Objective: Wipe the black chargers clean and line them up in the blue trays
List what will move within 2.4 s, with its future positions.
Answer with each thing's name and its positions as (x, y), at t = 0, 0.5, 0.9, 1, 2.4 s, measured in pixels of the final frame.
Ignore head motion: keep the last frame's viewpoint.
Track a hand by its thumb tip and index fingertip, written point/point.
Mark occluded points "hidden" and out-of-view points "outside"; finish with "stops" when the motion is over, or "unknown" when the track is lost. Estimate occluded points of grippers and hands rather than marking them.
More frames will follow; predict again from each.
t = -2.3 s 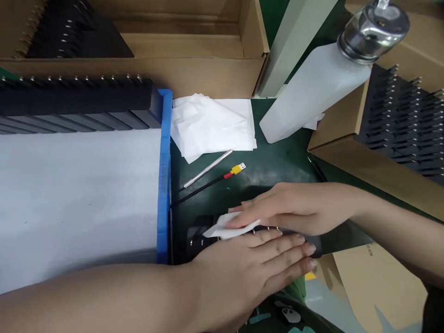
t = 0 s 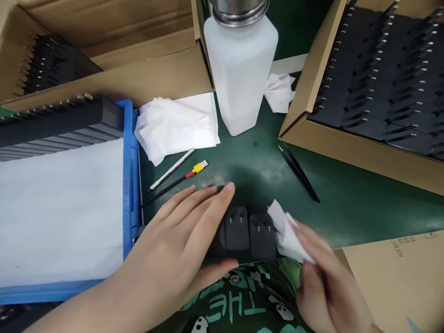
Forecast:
white cleaning wipe: (290, 236) (305, 263) hidden hidden hidden
black charger: (151, 243) (151, 243) (151, 243) (151, 243) (161, 241)
left hand: (229, 247)/(230, 188) (157, 269)/(136, 190) (158, 278)/(162, 209) (158, 276)/(160, 204) (159, 246)/(166, 209)
right hand: (300, 257)/(292, 234) (310, 283)/(326, 277) unknown

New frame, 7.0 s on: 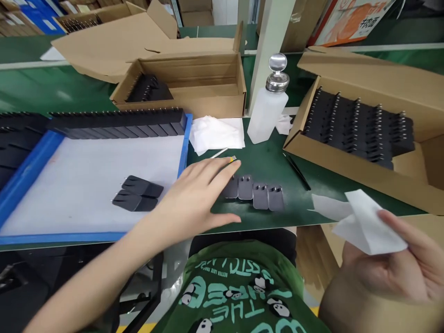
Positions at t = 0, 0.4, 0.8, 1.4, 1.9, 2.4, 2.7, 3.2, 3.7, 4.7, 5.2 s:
white cleaning wipe: (364, 224) (347, 212) (265, 197) (185, 208) (168, 185) (160, 177) (210, 184) (171, 193) (195, 197) (196, 185) (193, 215)
black charger: (231, 188) (230, 186) (219, 206) (169, 185) (145, 177) (147, 172) (158, 190) (150, 192) (144, 202) (167, 221) (158, 211)
left hand: (230, 218)/(234, 163) (231, 205)/(240, 172) (217, 230)/(224, 189) (178, 211)/(186, 176) (128, 172)/(162, 165) (139, 173)/(172, 175) (134, 179)/(166, 176) (134, 185)/(157, 189) (113, 204)/(147, 180) (173, 237)/(127, 191) (158, 228)/(125, 187)
right hand: (388, 236)/(402, 220) (366, 222)/(382, 205) (275, 213)/(276, 192) (215, 223)/(175, 220) (209, 201)/(166, 181) (175, 222)/(140, 206) (236, 208)/(208, 195) (191, 238)/(165, 222) (215, 223)/(191, 213) (218, 196)/(193, 180) (228, 227)/(191, 228)

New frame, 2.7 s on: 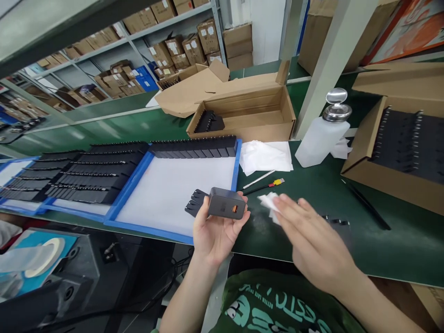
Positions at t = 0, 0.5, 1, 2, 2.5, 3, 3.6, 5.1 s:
white cleaning wipe: (271, 204) (241, 209) (256, 215) (255, 203) (254, 231) (428, 251) outside (270, 219)
black charger: (226, 203) (222, 205) (222, 213) (238, 233) (226, 222) (216, 222) (215, 213) (215, 213)
left hand: (211, 193)/(232, 193) (211, 198)/(228, 203) (205, 211)/(222, 195) (238, 248)/(214, 202) (222, 238)/(208, 199) (216, 231)/(217, 207) (297, 221)/(310, 191) unknown
right hand: (297, 233)/(271, 215) (261, 254)/(237, 234) (278, 244)/(254, 230) (274, 217)/(256, 199) (289, 251)/(257, 244) (432, 262)/outside outside (283, 251)/(269, 244)

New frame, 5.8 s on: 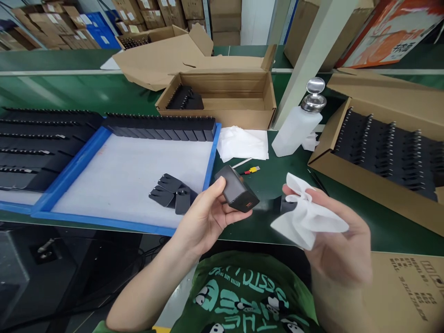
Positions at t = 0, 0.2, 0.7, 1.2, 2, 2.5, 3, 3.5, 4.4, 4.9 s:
white cleaning wipe: (305, 215) (252, 199) (224, 199) (233, 189) (235, 204) (236, 193) (230, 184) (263, 179) (263, 199) (263, 199)
black charger: (236, 189) (227, 181) (224, 184) (219, 182) (223, 189) (224, 184) (226, 173) (216, 181) (235, 199) (247, 209)
black tweezers: (318, 181) (318, 181) (318, 181) (318, 181) (318, 181) (318, 181) (318, 181) (318, 181) (320, 182) (342, 178)
left hand: (231, 177)/(241, 179) (232, 178)/(239, 177) (224, 187)/(228, 189) (216, 185)/(231, 181) (214, 184)/(229, 190) (220, 183)/(240, 185) (214, 177)/(231, 177) (202, 179)/(221, 180) (223, 193)/(241, 188) (235, 194)/(256, 199)
right hand: (307, 217)/(308, 195) (267, 211)/(262, 193) (241, 218)/(224, 211) (250, 212)/(233, 193) (236, 236)/(217, 228) (232, 223)/(210, 213) (233, 216)/(208, 200) (260, 212)/(231, 193) (330, 187)/(331, 182) (342, 188)/(344, 175)

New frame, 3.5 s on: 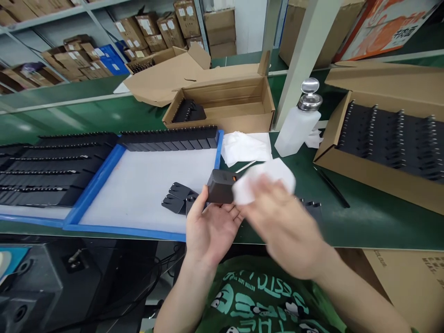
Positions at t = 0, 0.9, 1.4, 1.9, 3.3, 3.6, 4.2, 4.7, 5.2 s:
white cleaning wipe: (265, 180) (268, 201) stops
black charger: (222, 186) (242, 202) (254, 210) (261, 219) (262, 224) (261, 223) (259, 222) (256, 221) (255, 221)
black tweezers: (333, 187) (329, 179) (348, 173) (371, 228) (335, 228) (330, 227) (325, 224) (326, 231) (330, 236)
left hand: (208, 185)/(226, 185) (229, 197)/(246, 191) (240, 198)/(262, 201) (246, 205)/(271, 207) (250, 210)/(275, 212) (249, 209)/(275, 212) (248, 209)/(272, 212) (247, 210)/(266, 212) (247, 209)/(261, 209)
right hand: (265, 213)/(236, 196) (339, 184)/(340, 178) (349, 184)/(350, 170) (334, 239)/(327, 227) (311, 236)/(318, 223) (304, 239)/(314, 223) (294, 239)/(310, 220) (292, 247)/(307, 226) (294, 247)/(299, 228)

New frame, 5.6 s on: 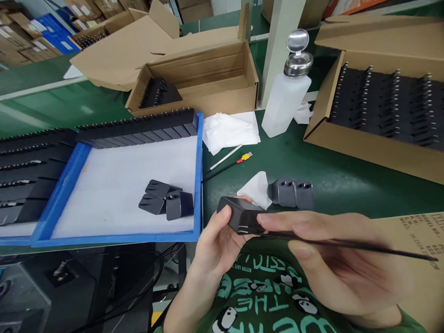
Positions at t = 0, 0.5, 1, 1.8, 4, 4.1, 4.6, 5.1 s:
white cleaning wipe: (256, 188) (256, 188) (256, 188) (256, 188) (221, 206) (239, 187) (249, 191) outside
black charger: (241, 216) (241, 214) (242, 213) (234, 208) (212, 196) (201, 202) (155, 173) (176, 173)
black tweezers: (333, 242) (336, 231) (327, 218) (388, 167) (327, 172) stops
left hand: (231, 204)/(248, 201) (231, 202)/(249, 199) (232, 202)/(251, 199) (219, 198)/(237, 197) (184, 192)/(218, 190) (172, 195)/(203, 189) (172, 174)/(155, 156) (260, 200)/(238, 162)
right hand: (282, 244)/(294, 224) (290, 237)/(305, 219) (288, 227)/(303, 210) (363, 174)/(370, 160) (220, 251)/(199, 238) (231, 211)/(219, 207) (248, 206)/(235, 211) unknown

